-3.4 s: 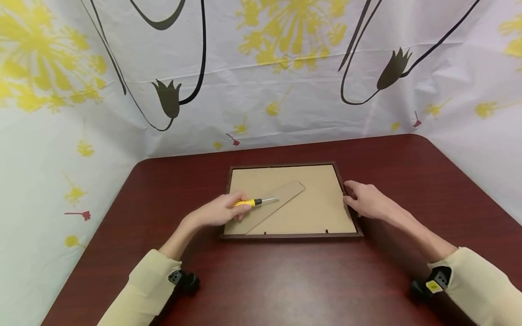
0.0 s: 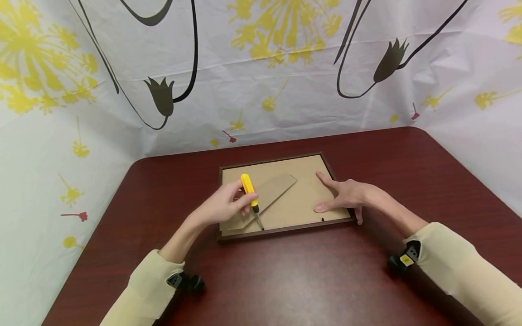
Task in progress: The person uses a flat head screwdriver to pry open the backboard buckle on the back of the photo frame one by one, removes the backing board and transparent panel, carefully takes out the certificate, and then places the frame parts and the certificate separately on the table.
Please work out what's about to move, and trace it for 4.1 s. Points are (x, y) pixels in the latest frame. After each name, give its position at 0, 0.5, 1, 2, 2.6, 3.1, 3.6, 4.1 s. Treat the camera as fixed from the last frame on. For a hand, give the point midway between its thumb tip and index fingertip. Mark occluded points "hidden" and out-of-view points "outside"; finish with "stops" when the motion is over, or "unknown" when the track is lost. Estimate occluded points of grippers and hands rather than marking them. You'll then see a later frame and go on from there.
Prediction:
yellow-handled screwdriver: (254, 201) (254, 207) (255, 202) (254, 207) (241, 208) (238, 203) (249, 196) (272, 193)
left hand: (260, 200) (261, 208) (262, 200) (262, 202) (244, 206) (241, 204) (252, 197) (274, 193)

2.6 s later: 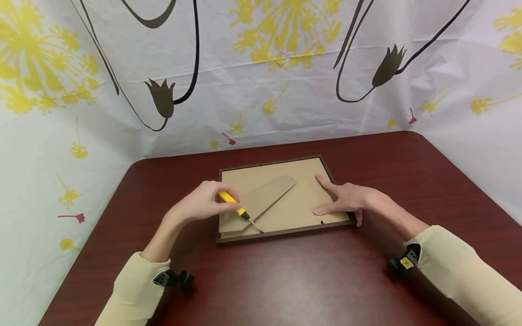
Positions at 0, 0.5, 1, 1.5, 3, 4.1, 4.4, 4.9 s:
yellow-handled screwdriver: (240, 210) (237, 205) (248, 197) (271, 195) (305, 200) (318, 214) stops
left hand: (243, 207) (241, 205) (251, 198) (273, 195) (310, 197) (320, 207) (326, 206) (323, 210)

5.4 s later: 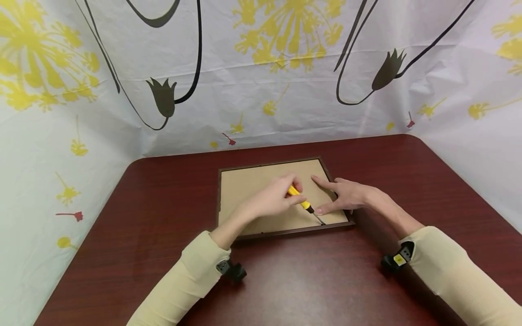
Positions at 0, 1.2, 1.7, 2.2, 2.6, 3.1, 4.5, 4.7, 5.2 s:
yellow-handled screwdriver: (305, 204) (254, 168) (220, 175) (196, 195) (188, 208) (188, 219) (194, 225) (195, 225) (200, 226)
left hand: (308, 195) (256, 151) (225, 155) (205, 176) (198, 190) (197, 203) (203, 211) (201, 207) (203, 198)
right hand: (319, 194) (320, 193) (320, 194) (319, 193) (320, 193) (320, 193) (321, 194) (322, 193) (328, 185)

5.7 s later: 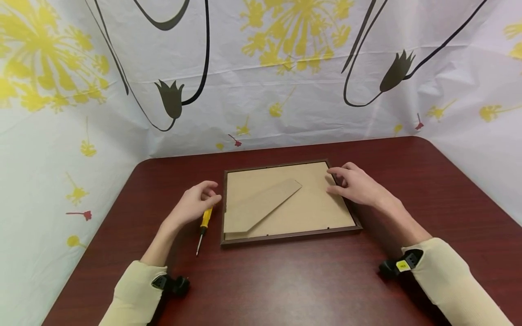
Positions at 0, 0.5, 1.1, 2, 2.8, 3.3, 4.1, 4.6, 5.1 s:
tan backing board with stand: (286, 198) (286, 198) (286, 198) (287, 198) (287, 198) (290, 197) (301, 194) stops
left hand: (223, 192) (232, 191) (232, 191) stops
right hand: (332, 181) (315, 183) (295, 188) (293, 186) (295, 186) (297, 184) (309, 181) (323, 178) (348, 174)

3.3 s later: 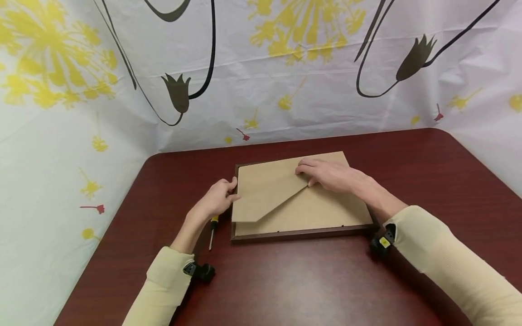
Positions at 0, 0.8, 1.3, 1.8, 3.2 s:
tan backing board with stand: (299, 193) (311, 191) (312, 190) (312, 190) (317, 184)
right hand: (306, 180) (319, 177) (334, 174) (361, 170) (368, 161)

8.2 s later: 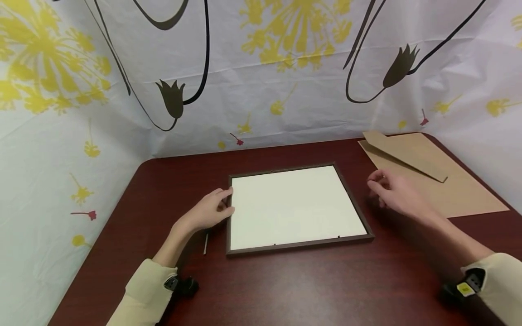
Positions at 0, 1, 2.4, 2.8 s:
dark brown photo frame: (294, 206) (295, 212) (300, 218) (302, 218)
white certificate sheet: (294, 206) (294, 212) (299, 216) (302, 211)
right hand: (375, 182) (337, 181) (346, 180) (353, 179)

